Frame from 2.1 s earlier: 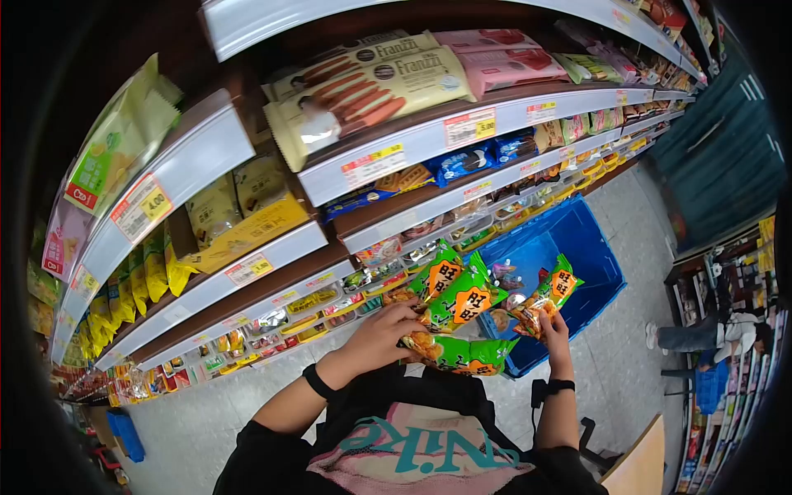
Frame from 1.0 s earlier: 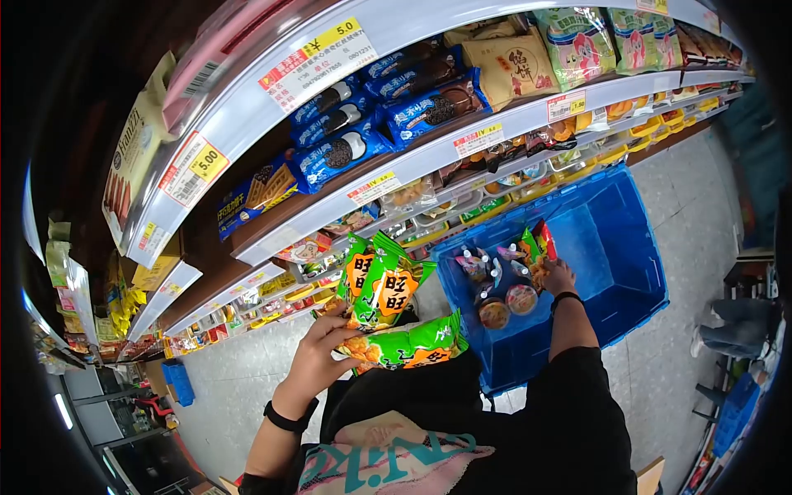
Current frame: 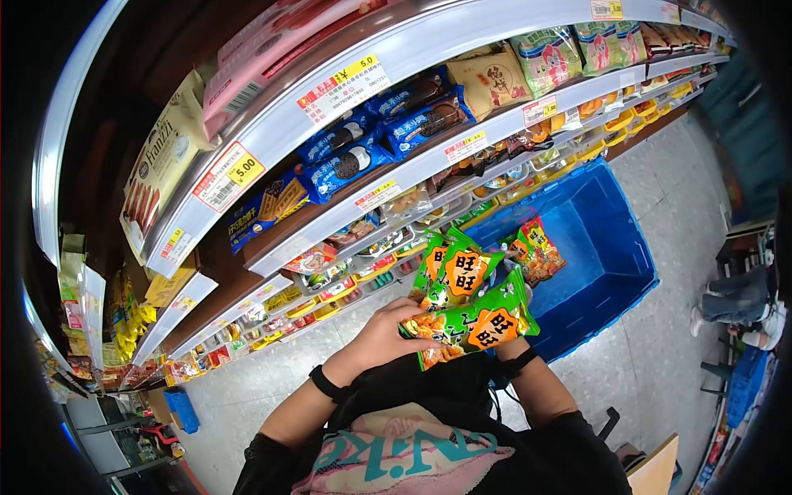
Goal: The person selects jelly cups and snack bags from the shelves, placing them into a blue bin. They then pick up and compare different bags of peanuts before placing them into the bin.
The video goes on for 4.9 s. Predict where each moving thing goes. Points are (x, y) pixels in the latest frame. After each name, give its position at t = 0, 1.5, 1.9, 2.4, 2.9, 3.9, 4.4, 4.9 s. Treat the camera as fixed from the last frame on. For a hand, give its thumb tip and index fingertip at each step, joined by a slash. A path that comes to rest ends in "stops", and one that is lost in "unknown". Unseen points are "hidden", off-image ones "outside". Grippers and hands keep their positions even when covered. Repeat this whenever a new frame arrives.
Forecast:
pair of green Want Want snack bags: (454, 272) (548, 270) (548, 269) (544, 258) (529, 255) (522, 249) (515, 249) (511, 254)
green Want Want snack bag: (473, 327) (403, 315) (403, 314) (398, 314) (391, 314) (395, 314) (392, 313) (445, 285)
left hand: (434, 348)/(426, 319) (386, 348)/(379, 329) (388, 346)/(379, 328) (383, 346)/(375, 329) (376, 346)/(367, 330) (379, 348)/(370, 331) (378, 346)/(369, 331) (421, 343)/(421, 312)
right hand: (474, 283)/(465, 268) (535, 289)/(552, 278) (531, 286)/(548, 280) (535, 264)/(546, 264) (553, 259)/(556, 251) (531, 247)/(534, 233) (511, 252)/(511, 239) (447, 311)/(441, 303)

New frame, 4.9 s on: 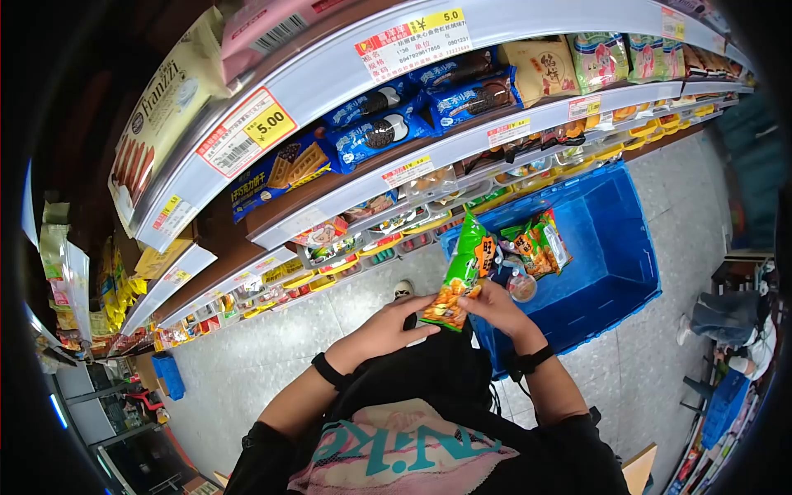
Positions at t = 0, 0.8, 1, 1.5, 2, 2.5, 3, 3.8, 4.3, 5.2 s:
green Want Want snack bag: (463, 272) (528, 242) (528, 250) (528, 250) (528, 250) (528, 250) (528, 250) (528, 250) hidden hidden
green and white peanut bag: hidden hidden hidden hidden hidden hidden hidden (144, 323) (144, 322) (146, 305)
left hand: (435, 332)/(437, 299) (385, 344)/(383, 325) (378, 348)/(378, 329) (317, 365)/(319, 347) (248, 402)/(249, 393) (233, 408)/(234, 402) (185, 373)/(186, 368) (147, 334)/(143, 327) (147, 325)/(140, 316) (147, 314)/(152, 305)
right hand: (463, 300)/(455, 289) (535, 275)/(547, 252) (524, 281)/(536, 261) (472, 305)/(468, 295) (291, 361)/(287, 354) (243, 358)/(244, 354) (178, 348)/(178, 346) (158, 336)/(155, 327) (170, 332)/(160, 315) (169, 333)/(160, 315)

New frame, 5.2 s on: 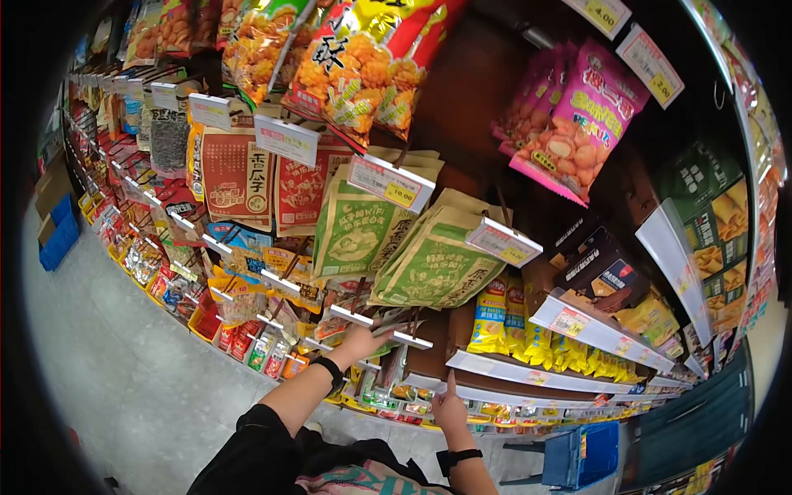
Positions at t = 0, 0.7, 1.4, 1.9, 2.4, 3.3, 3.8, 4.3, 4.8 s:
green and white peanut bag: (391, 322) (386, 365) (404, 392) (452, 401) (450, 401) (456, 394) (444, 422) (435, 422) (405, 422)
green and white peanut bag: hidden hidden hidden (390, 318) (402, 325) (408, 389) (420, 408) (404, 415) (372, 404)
left hand: (392, 336)/(379, 325) (384, 359)/(381, 350) (401, 380)/(398, 370) (396, 342)/(391, 323) (388, 347)/(389, 328) (371, 396)/(380, 383) (399, 411)/(409, 385) (393, 425)/(393, 373) (367, 412)/(351, 388)
right hand: (436, 398)/(455, 373) (437, 394)/(453, 373) (401, 419)/(408, 399) (450, 416)/(458, 405) (449, 416)/(455, 407) (454, 409)/(462, 398) (428, 430)/(435, 409) (419, 435)/(421, 415) (406, 412)/(397, 402)

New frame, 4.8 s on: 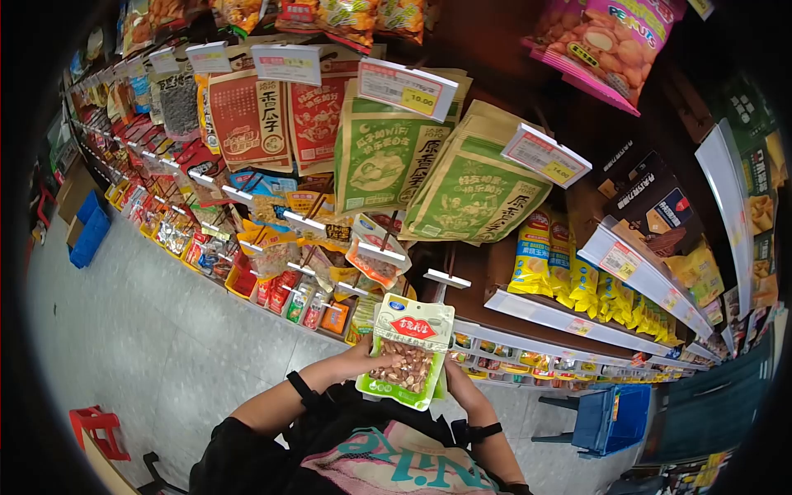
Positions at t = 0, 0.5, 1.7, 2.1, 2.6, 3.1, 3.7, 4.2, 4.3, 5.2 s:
green and white peanut bag: (439, 371) (379, 347) (520, 405) (555, 404) (584, 397) (606, 389) hidden hidden hidden hidden
green and white peanut bag: (406, 351) (382, 351) (617, 453) (639, 418) (658, 395) (682, 388) (646, 415) (643, 413) (644, 409) (637, 401)
left hand: (398, 360)/(385, 334) (394, 372)/(380, 338) (563, 448)/(555, 420) (595, 434)/(589, 408) unknown
right hand: (440, 361)/(432, 349) (406, 384)/(408, 357) (563, 455)/(562, 438) (598, 436)/(594, 425) (630, 417)/(623, 408) (645, 406)/(641, 396) (630, 423)/(630, 428) (626, 423)/(631, 425) (626, 419)/(632, 420) (618, 413)/(622, 410)

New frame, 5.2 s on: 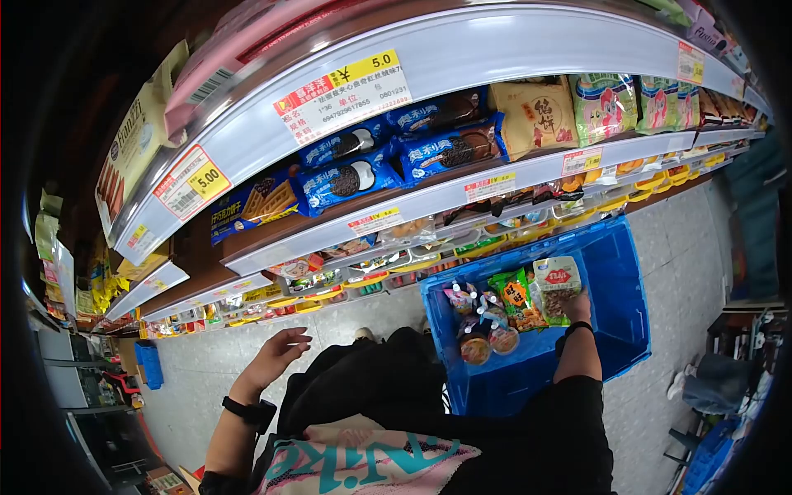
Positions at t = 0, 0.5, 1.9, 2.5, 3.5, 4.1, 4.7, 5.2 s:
green and white peanut bag: (558, 288) (561, 282) (471, 333) stops
orange and white peanut bag: (138, 304) (138, 304) (138, 304) (138, 304) (137, 301) (135, 324) (155, 340) (152, 337)
orange and white peanut bag: hidden hidden hidden hidden hidden (114, 304) (128, 295) (123, 302)
left hand: (304, 348)/(305, 332) (302, 359)/(306, 343) (195, 412)/(200, 406) (153, 373)/(158, 370) (129, 307)/(131, 303) (119, 321)/(124, 321) (131, 299)/(130, 289) (126, 304)/(131, 305)
right hand: (558, 304)/(580, 289) (556, 310)/(576, 291) (191, 375)/(192, 369) (151, 357)/(152, 356) (139, 337)/(138, 326) (133, 339)/(137, 330) (144, 353)/(150, 348) (142, 350)/(146, 344)

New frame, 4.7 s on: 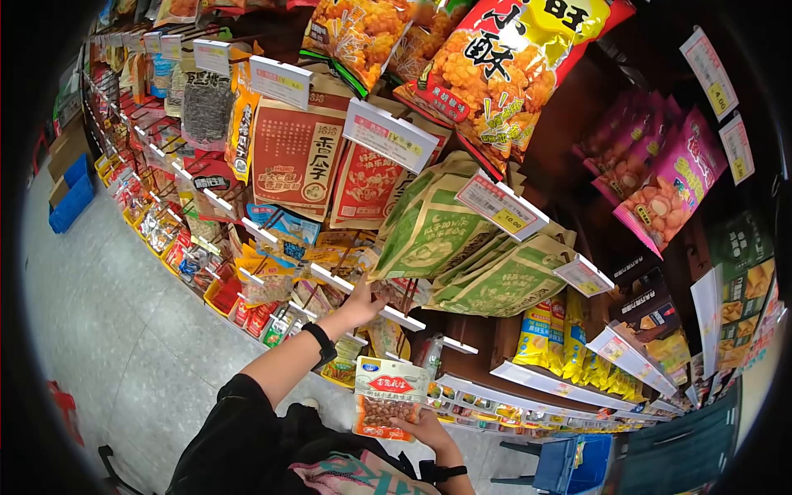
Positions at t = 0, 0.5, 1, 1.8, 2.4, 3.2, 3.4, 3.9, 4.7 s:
orange and white peanut bag: (390, 398) (397, 394) (402, 396) (374, 411) (406, 446) (515, 487) (527, 481) (559, 468) (590, 469)
orange and white peanut bag: (398, 295) (399, 301) (392, 339) (392, 372) (435, 412) (541, 472) (553, 466) hidden hidden
left hand: (383, 299)/(375, 271) (379, 299)/(373, 306) (369, 333)/(358, 349) (353, 391)/(356, 382) (405, 433)/(412, 416) (518, 474)/(510, 473) (536, 479)/(534, 467) (569, 461)/(565, 457) (582, 470)/(578, 465)
right hand: (393, 421)/(394, 414) (398, 415)/(399, 405) (402, 414)/(404, 395) (386, 429)/(385, 416) (425, 465)/(421, 452) outside/(530, 488) (540, 490)/(541, 482) (569, 477)/(564, 470) (598, 475)/(596, 471)

